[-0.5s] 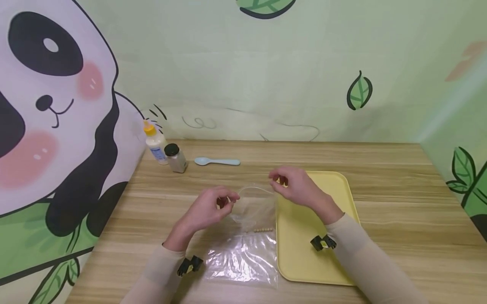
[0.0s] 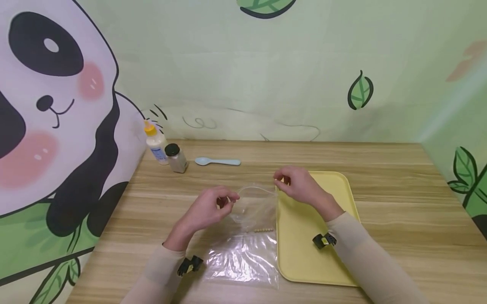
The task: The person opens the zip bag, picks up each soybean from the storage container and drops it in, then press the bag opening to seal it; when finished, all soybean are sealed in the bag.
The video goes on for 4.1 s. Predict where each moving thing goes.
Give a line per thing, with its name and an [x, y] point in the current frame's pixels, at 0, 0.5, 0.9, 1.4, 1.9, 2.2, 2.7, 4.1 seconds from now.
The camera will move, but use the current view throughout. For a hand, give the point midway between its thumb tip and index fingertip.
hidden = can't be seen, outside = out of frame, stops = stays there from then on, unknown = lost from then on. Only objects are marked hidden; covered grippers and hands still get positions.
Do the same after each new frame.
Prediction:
right hand: [270, 179] [273, 180] stops

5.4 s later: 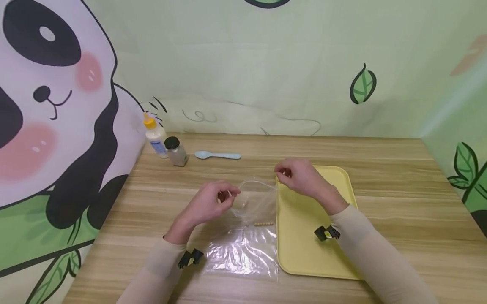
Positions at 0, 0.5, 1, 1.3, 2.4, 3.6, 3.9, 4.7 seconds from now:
small yellow soybean: [275, 172] [272, 171] [267, 174] [263, 177] [253, 189] hidden hidden hidden
right hand: [271, 172] [268, 172] [264, 174] [260, 176] [251, 188] [268, 174] [270, 173] [276, 175]

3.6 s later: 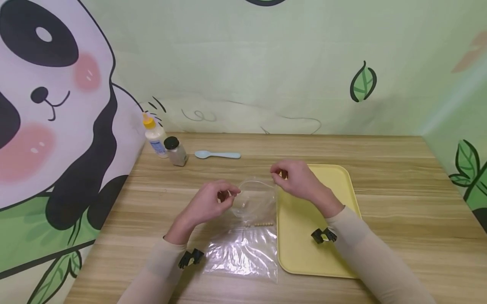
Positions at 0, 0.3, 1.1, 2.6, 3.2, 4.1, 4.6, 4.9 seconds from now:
right hand: [268, 173] [270, 173] [276, 174] [277, 179] [278, 180] [279, 177] stops

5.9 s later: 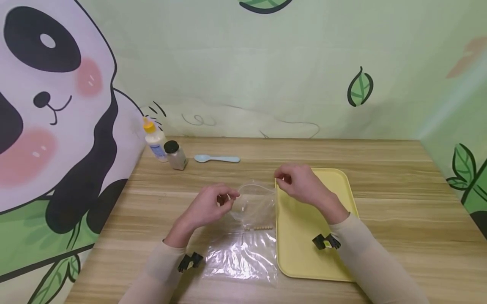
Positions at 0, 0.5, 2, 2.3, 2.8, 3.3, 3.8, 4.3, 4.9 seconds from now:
small yellow soybean: [275, 177] [269, 181] [256, 187] hidden hidden hidden hidden hidden hidden
right hand: [271, 178] [265, 181] [253, 186] [257, 182] [265, 177] [271, 176] [273, 176] [274, 178] [275, 183]

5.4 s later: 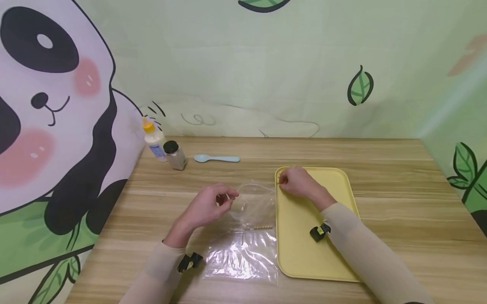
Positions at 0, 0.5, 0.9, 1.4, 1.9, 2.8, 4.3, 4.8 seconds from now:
small yellow soybean: hidden hidden [279, 186] [279, 187] [280, 185] [278, 182] [257, 186] [253, 191]
right hand: [275, 183] [276, 183] [276, 183] [277, 183] [278, 181] [275, 178] [255, 185] [251, 190]

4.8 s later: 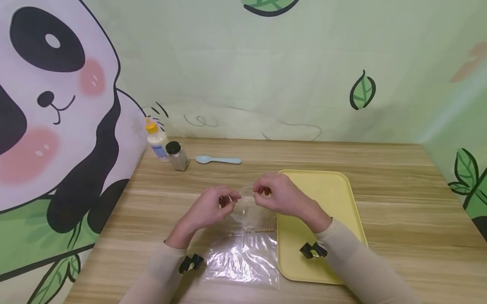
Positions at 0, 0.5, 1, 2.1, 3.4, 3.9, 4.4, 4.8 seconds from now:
right hand: [252, 192] [252, 192] [258, 182] [272, 177] [274, 184] [275, 185] stops

